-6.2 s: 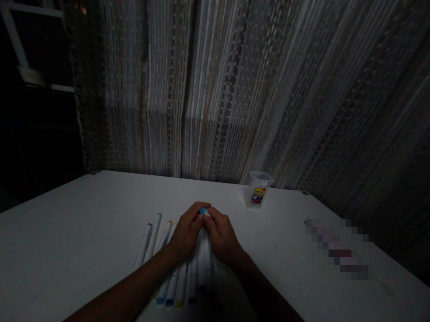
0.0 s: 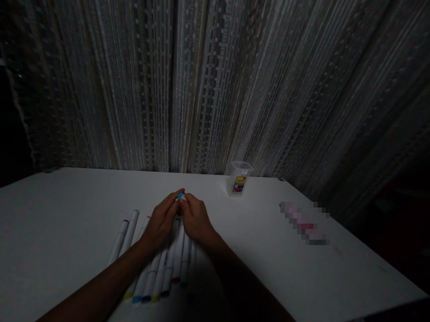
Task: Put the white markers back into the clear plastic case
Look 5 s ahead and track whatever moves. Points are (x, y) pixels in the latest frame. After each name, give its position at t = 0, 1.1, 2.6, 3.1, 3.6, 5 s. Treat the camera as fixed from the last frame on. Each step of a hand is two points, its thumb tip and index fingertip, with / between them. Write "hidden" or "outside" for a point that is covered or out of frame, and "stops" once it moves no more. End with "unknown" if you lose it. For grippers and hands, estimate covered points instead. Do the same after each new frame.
white marker with light blue ends: (182, 199) (181, 203) (183, 208) (186, 209) (184, 208) (169, 210)
left hand: (178, 201)/(184, 190) (177, 200)/(183, 192) (180, 199)/(182, 201) (179, 199)/(180, 200) (179, 198)/(181, 200) (171, 187)/(167, 201)
right hand: (180, 199)/(176, 206) (178, 204)/(172, 203) stops

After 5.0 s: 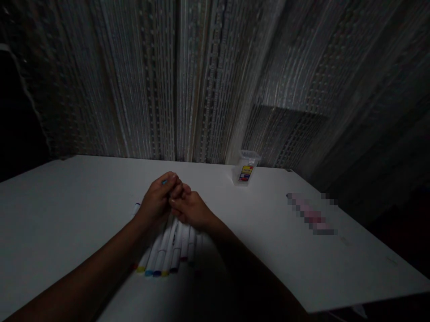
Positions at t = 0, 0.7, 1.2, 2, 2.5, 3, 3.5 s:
white marker with light blue ends: (176, 195) (185, 195) (186, 194) (189, 189) (191, 195) (194, 202) (197, 205)
left hand: (178, 173)/(174, 186) (153, 143)/(152, 158) (174, 166)/(174, 171) (184, 178)/(192, 176) (184, 184)/(196, 183) (181, 182)/(195, 184) (181, 182)/(198, 186)

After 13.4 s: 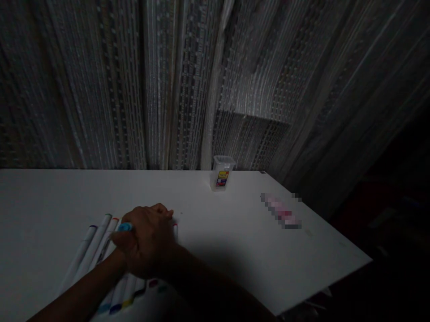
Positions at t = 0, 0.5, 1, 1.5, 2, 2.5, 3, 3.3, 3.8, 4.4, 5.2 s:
white marker with light blue ends: hidden (180, 205) (176, 200) (181, 219) (180, 220) (180, 220) (188, 216) (192, 187) (184, 192) stops
clear plastic case with colorful label: (222, 174) (222, 174) (222, 174) (222, 174) (214, 173) (144, 182) (148, 183) (151, 182) (147, 182) (152, 185) (152, 185)

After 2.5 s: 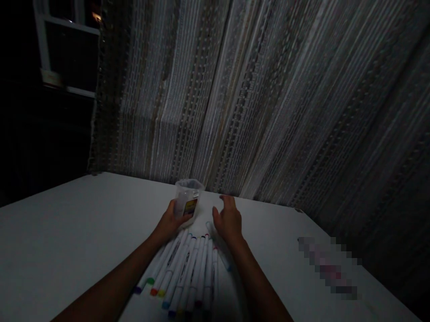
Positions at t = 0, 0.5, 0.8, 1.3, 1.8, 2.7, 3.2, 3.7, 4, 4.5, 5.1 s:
white marker with light blue ends: (218, 245) (224, 244) (232, 216) (228, 220) (227, 220) (229, 221) (224, 223) (224, 223) (225, 222) (224, 224) (221, 223)
clear plastic case with colorful label: (188, 201) (191, 203) (192, 202) (190, 201) (193, 205) (193, 204) (197, 206) stops
left hand: (193, 213)/(185, 202) (195, 211)/(192, 202) (198, 212)/(194, 201) (197, 212)/(192, 202) (199, 216)/(197, 206) stops
right hand: (213, 211)/(214, 201) (220, 232)/(220, 228) (228, 216)/(228, 211) (225, 214)/(225, 206) (224, 215)/(224, 208) (223, 217)/(224, 208) (222, 217)/(221, 211) stops

